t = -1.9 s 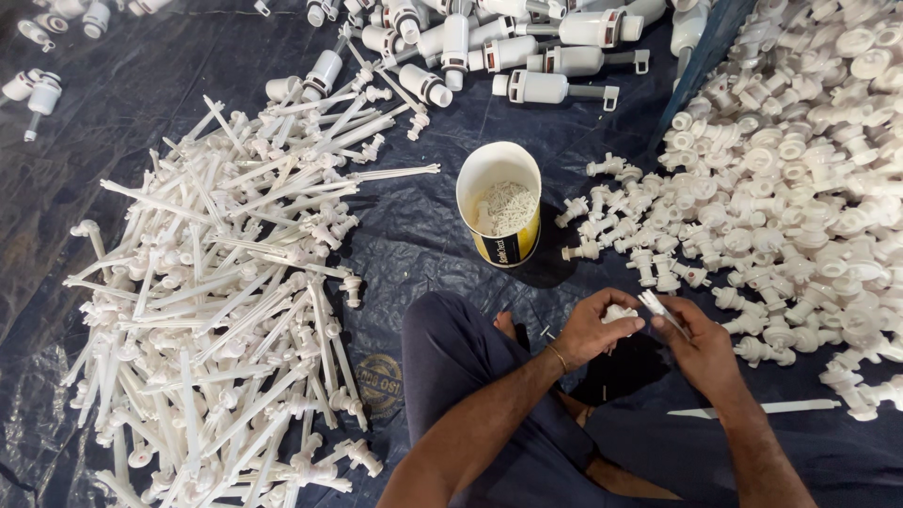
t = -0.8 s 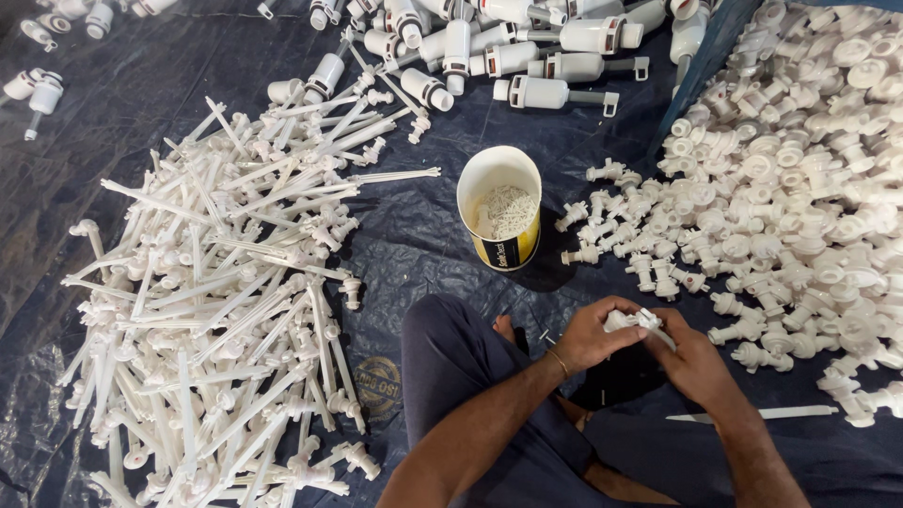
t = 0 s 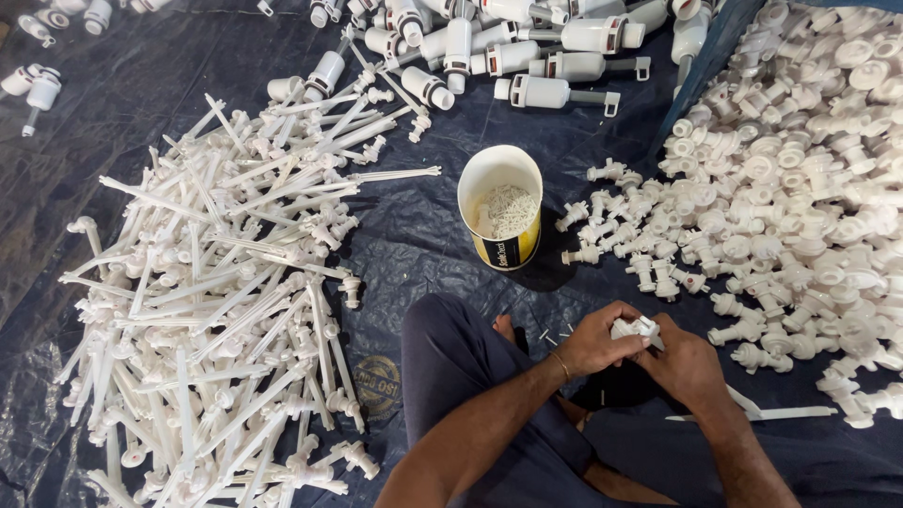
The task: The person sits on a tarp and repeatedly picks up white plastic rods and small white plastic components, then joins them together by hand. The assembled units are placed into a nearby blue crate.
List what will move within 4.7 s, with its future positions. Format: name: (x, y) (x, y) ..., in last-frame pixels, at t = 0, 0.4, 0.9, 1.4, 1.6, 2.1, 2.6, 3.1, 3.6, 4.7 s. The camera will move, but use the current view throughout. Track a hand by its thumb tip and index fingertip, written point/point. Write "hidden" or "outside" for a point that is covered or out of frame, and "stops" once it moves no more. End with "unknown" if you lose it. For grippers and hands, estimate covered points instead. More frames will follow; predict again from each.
white plastic rod: (705, 375) (706, 376) (707, 375) (708, 375) (709, 374) (728, 384) (744, 389) (665, 290) (675, 296) (709, 319)
small white plastic valve fitting: (629, 330) (630, 329) (630, 329) (631, 329) (630, 328) (626, 325) (628, 342) (586, 295) (595, 299) (612, 318)
left hand: (646, 342)/(642, 324) (647, 342)/(643, 325) (648, 342)/(644, 326) (648, 342)/(644, 326) (648, 342)/(645, 326) (640, 337)/(635, 326) (644, 352)/(641, 345) (600, 301)/(590, 297) (609, 300)/(602, 295) (631, 327)/(624, 315)
right hand: (631, 347)/(654, 335) (632, 349)/(654, 334) (633, 349)/(654, 336) (634, 349)/(655, 336) (633, 349)/(656, 337) (626, 340)/(653, 330) (626, 357)/(664, 345) (615, 365)/(599, 344) (617, 364)/(606, 354) (639, 327)/(645, 314)

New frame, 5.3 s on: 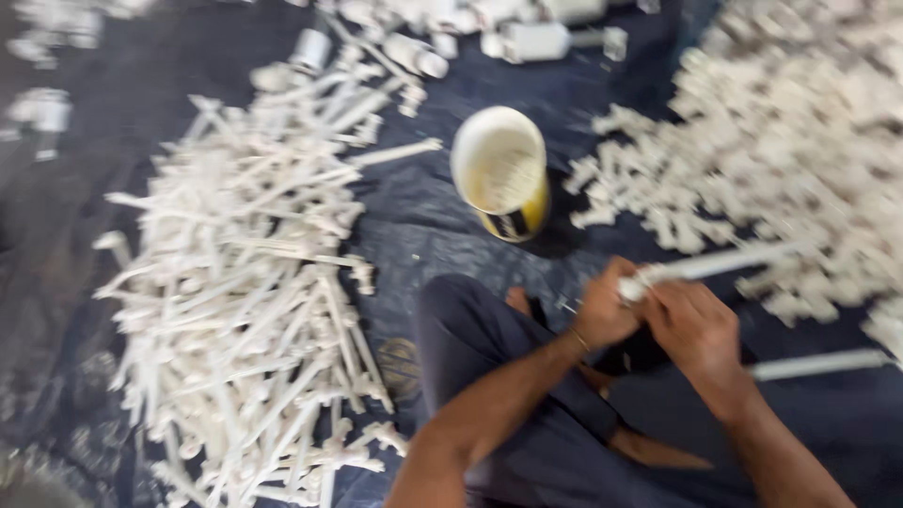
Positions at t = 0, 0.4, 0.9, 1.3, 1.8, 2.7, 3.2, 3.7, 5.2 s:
white plastic rod: (722, 262) (729, 238) (706, 231) (766, 325) (748, 335) (754, 318) (698, 289) (713, 275) hidden
small white plastic valve fitting: (635, 286) (648, 288) (648, 288) (655, 297) (643, 295) (645, 298) (639, 295) (636, 292) hidden
left hand: (653, 295)/(637, 270) (657, 306)/(651, 278) (651, 291)/(653, 279) (643, 280)/(649, 284) (672, 321)/(654, 271) (670, 314)/(651, 285) (653, 321)/(639, 293) (636, 319)/(634, 296) (645, 290)/(642, 283)
right hand: (648, 290)/(655, 288) (663, 290)/(671, 285) (664, 287)/(666, 280) (641, 312)/(667, 285) (657, 305)/(662, 293) (656, 305)/(651, 285) (697, 306)/(699, 288) (752, 286)/(737, 267) (740, 281)/(784, 261)

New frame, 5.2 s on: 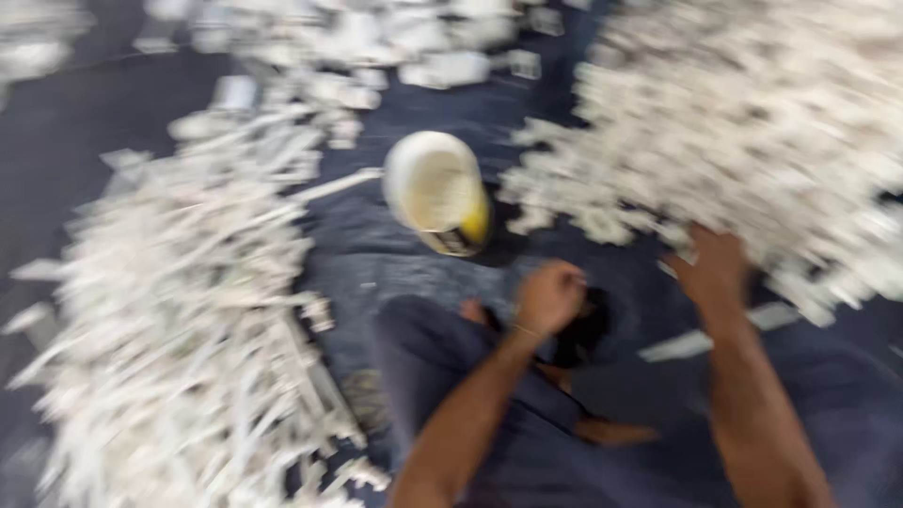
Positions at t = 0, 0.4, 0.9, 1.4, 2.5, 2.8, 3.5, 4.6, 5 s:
white plastic rod: (713, 336) (713, 336) (713, 336) (671, 263) (652, 264) (622, 284) (678, 316) (597, 207) (598, 230)
small white plastic valve fitting: hidden (651, 260) (559, 257) (565, 256) (575, 274) (581, 276) (583, 284) (525, 251) (535, 261)
left hand: (578, 281)/(574, 275) (586, 284)/(580, 274) (577, 269)/(570, 263) (580, 265)/(562, 256) (588, 273)/(582, 261) (599, 283)/(588, 269) (595, 287)/(596, 284) (539, 250)/(530, 249) (553, 258)/(545, 255)
right hand: (656, 260)/(687, 237) (648, 272)/(652, 252) (665, 317)/(658, 309) (663, 263)/(674, 248) (626, 267)/(634, 247) (604, 284)/(607, 274) (590, 299)/(613, 281) (600, 319)/(595, 308) (601, 312)/(604, 301)

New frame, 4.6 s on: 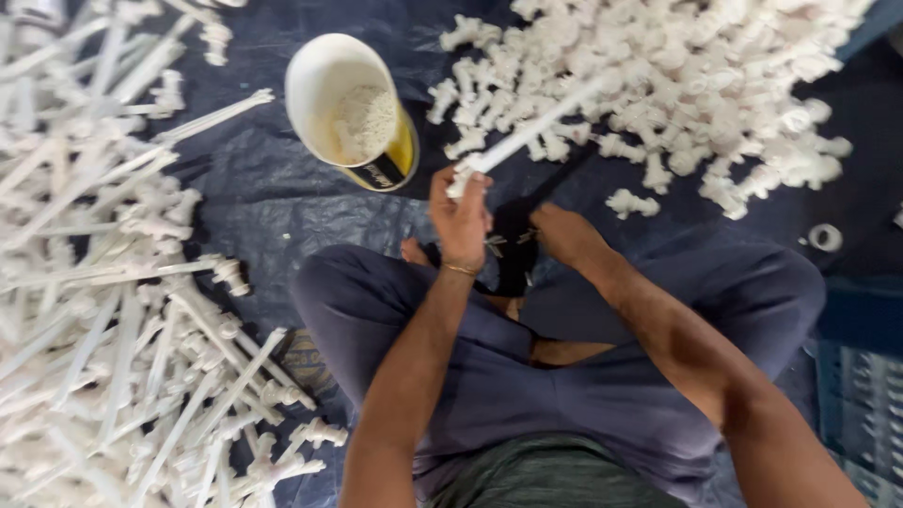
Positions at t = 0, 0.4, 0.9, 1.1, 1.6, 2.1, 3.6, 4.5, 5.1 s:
white plastic rod: (543, 121) (551, 145) (585, 171) (600, 172) (605, 173) (588, 167) (622, 241) (633, 166) (373, 354)
small white plastic valve fitting: (464, 176) (476, 186) (508, 193) (517, 197) (520, 202) (523, 209) (533, 220) (596, 220) hidden
left hand: (479, 174)/(469, 173) (495, 182)/(486, 178) (523, 193)/(511, 181) (534, 200)/(526, 187) (540, 204)/(533, 189) (541, 224)/(528, 190) (563, 233)/(534, 193) (459, 164)/(459, 162) (520, 179)/(512, 173)
right hand: (545, 238)/(539, 227) (546, 232)/(548, 220) (547, 191)/(544, 181) (554, 195)/(553, 186) (546, 202)/(551, 192) (537, 207)/(542, 204) (541, 223)/(548, 220) (611, 169)/(634, 146) (600, 169)/(611, 132)

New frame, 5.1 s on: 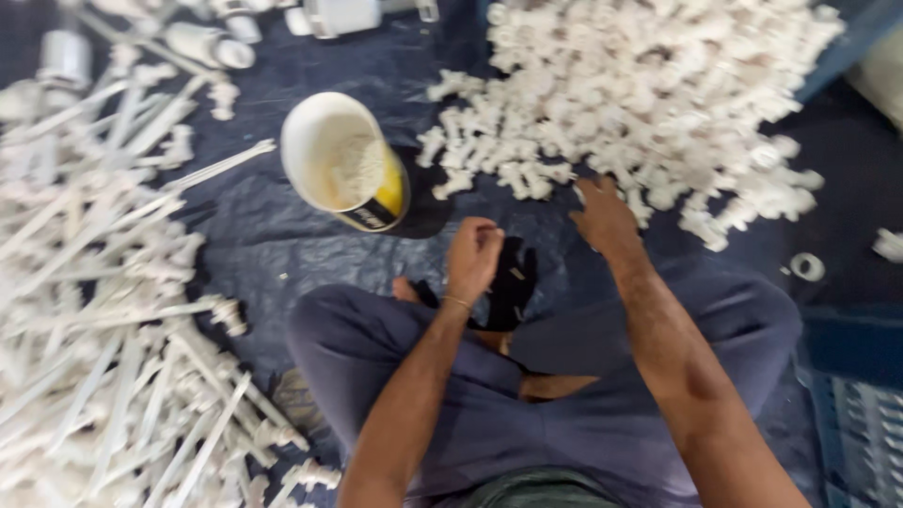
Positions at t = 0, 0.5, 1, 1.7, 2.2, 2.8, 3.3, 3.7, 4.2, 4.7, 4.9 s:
white plastic rod: (346, 417) outside stops
small white plastic valve fitting: (581, 195) (559, 215) (554, 218) (521, 243) (481, 227) (489, 230) (486, 230) (489, 233) (492, 236) stops
left hand: (501, 231)/(495, 226) (435, 170)/(382, 125) outside (537, 272)/(518, 221) (484, 241)/(477, 219) (497, 244)/(484, 222) (492, 241)/(481, 218) (496, 247)/(486, 224) (498, 247)/(487, 223) stops
right hand: (578, 217)/(585, 183) (544, 222)/(551, 201) (543, 228)/(548, 206) (522, 230)/(523, 227) (507, 130)/(478, 130) outside (517, 230)/(514, 232) (511, 235)/(509, 236) stops

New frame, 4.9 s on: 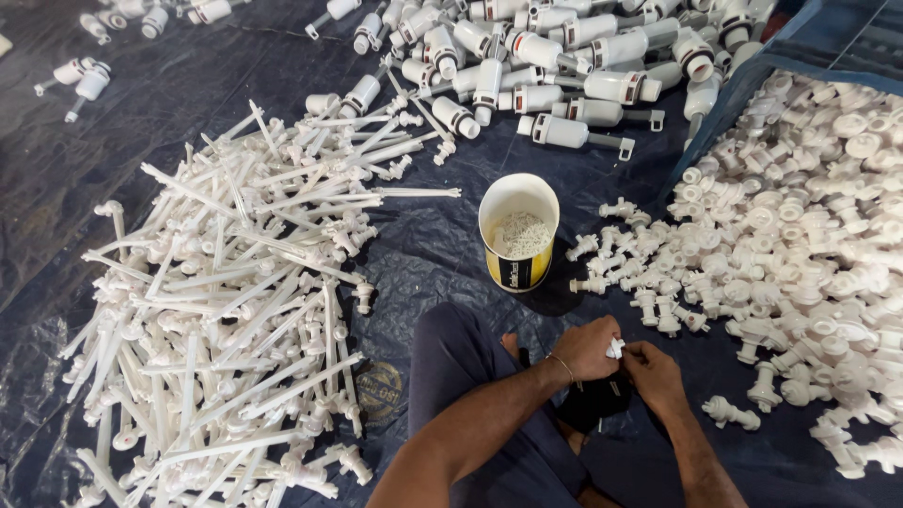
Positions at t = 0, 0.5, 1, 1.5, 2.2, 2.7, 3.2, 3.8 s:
small white plastic valve fitting: (615, 349) (616, 340) (619, 343) (618, 345) (592, 300) (598, 306) (599, 309) (588, 303)
left hand: (614, 361)/(615, 336) (618, 354)/(617, 327) (618, 356)/(620, 329) (616, 357)/(619, 332) (613, 308)/(600, 292) (620, 312)/(600, 297) (620, 315)/(602, 299) (609, 313)/(599, 298)
right hand: (626, 357)/(624, 354) (626, 349)/(619, 349) (628, 352)/(616, 349) (628, 354)/(614, 352) (628, 370)/(630, 367) (644, 359)/(655, 351) (700, 391)/(714, 368) (696, 357)/(699, 341)

